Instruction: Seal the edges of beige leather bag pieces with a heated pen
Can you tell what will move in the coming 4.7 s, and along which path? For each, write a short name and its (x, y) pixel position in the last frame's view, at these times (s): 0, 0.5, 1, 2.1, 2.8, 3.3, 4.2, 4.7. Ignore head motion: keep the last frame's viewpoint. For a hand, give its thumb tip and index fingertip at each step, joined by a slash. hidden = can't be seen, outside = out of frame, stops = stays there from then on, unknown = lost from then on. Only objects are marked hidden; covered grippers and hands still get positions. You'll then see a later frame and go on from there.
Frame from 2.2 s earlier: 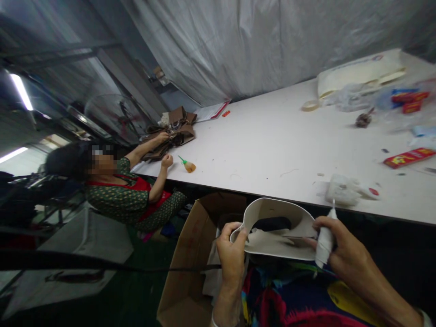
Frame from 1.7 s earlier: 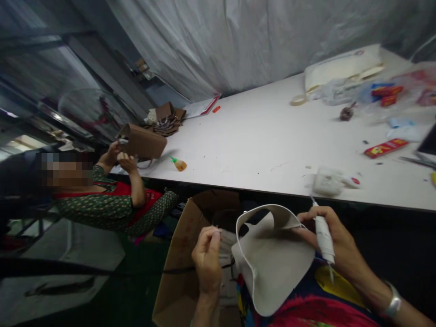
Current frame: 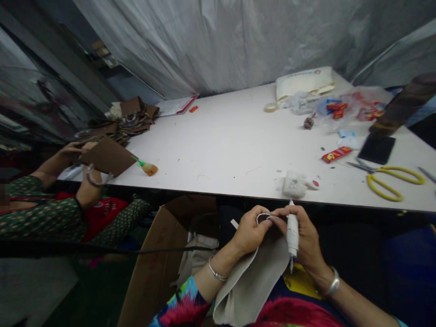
white wrapped heated pen: (292, 233) (355, 235) (349, 204) (354, 198) (331, 205) (320, 203) (336, 198) (332, 202)
beige leather bag piece: (253, 272) (238, 247) (270, 243) (277, 244) (284, 250) (289, 249) (271, 240) (269, 245)
left hand: (272, 222)/(271, 219) (244, 196)/(242, 200) (285, 208)/(282, 210) (287, 214)/(287, 215) (295, 221)/(293, 222) (299, 228)/(296, 228) (272, 212)/(268, 215) (273, 212)/(268, 214)
right hand: (275, 217)/(283, 214) (331, 210)/(324, 204) (317, 191)/(317, 191) (316, 186)/(316, 189) (309, 203)/(305, 213) (302, 203)/(306, 217) (311, 186)/(309, 188) (309, 190)/(308, 191)

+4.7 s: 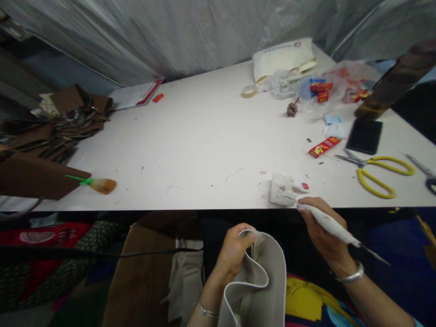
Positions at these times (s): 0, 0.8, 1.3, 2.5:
white wrapped heated pen: (330, 225) (298, 220) (303, 250) (294, 266)
beige leather bag piece: (258, 283) (261, 291) (260, 292) (268, 318)
left hand: (260, 235)/(255, 235) (266, 243)/(260, 242) (263, 239)/(258, 239) (271, 259)/(263, 249)
right hand: (301, 208)/(299, 207) (275, 223)/(275, 230) (272, 244)/(272, 248) (268, 255)/(272, 250)

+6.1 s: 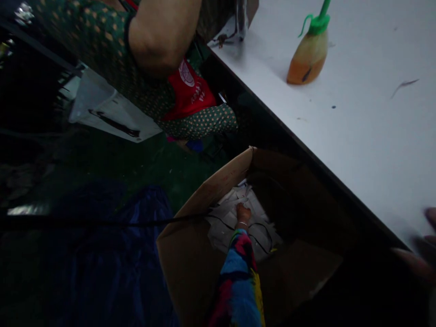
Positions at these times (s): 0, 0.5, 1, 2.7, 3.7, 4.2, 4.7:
beige leather bag piece: (240, 202) (241, 207) (239, 217) hidden hidden hidden hidden
left hand: (257, 204)/(252, 201) (259, 207)/(254, 202) (252, 228)/(252, 230) unknown

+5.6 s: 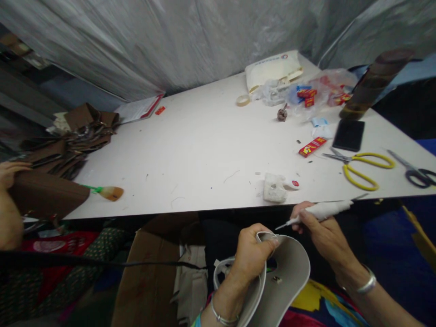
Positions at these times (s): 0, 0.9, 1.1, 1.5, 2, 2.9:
white wrapped heated pen: (324, 211) (302, 214) (310, 216) (331, 205) (310, 205) (311, 213)
beige leather bag piece: (276, 277) (283, 278) (280, 274) (275, 271) (271, 268) (273, 273)
left hand: (278, 241)/(274, 242) (286, 247)/(279, 248) (283, 243)/(275, 244) (277, 238)/(270, 238) (275, 235)/(266, 232) (276, 239)/(270, 236)
right hand: (298, 208)/(294, 218) (283, 216)/(289, 229) (287, 217)/(286, 227) (300, 196)/(297, 199) (288, 196)/(286, 196) (288, 215)/(287, 223)

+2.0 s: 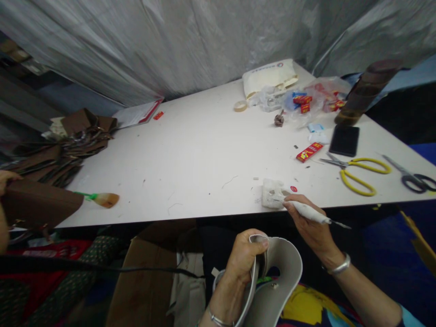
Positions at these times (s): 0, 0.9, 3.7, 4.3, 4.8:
white wrapped heated pen: (309, 213) (310, 220) (336, 134) (345, 132) (389, 210)
right hand: (286, 203)/(285, 203) (287, 223)/(286, 230) (332, 134)/(349, 129) (332, 133)/(358, 124) (363, 190)/(388, 183)

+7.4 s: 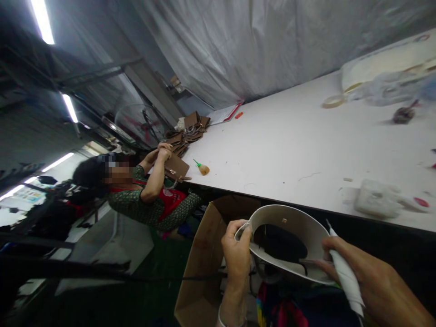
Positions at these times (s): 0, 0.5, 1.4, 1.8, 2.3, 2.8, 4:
white wrapped heated pen: (345, 275) (353, 268) (368, 254) (380, 250) (390, 259) (386, 258) outside
beige leather bag piece: (290, 243) (295, 254) (308, 276) (318, 270) (329, 271) (328, 274) (330, 257)
left hand: (249, 226)/(250, 225) (244, 267)/(248, 265) (335, 252)/(330, 235) (336, 239)/(339, 234) (338, 220)/(335, 214) (317, 202)/(332, 216) (339, 230)/(339, 230)

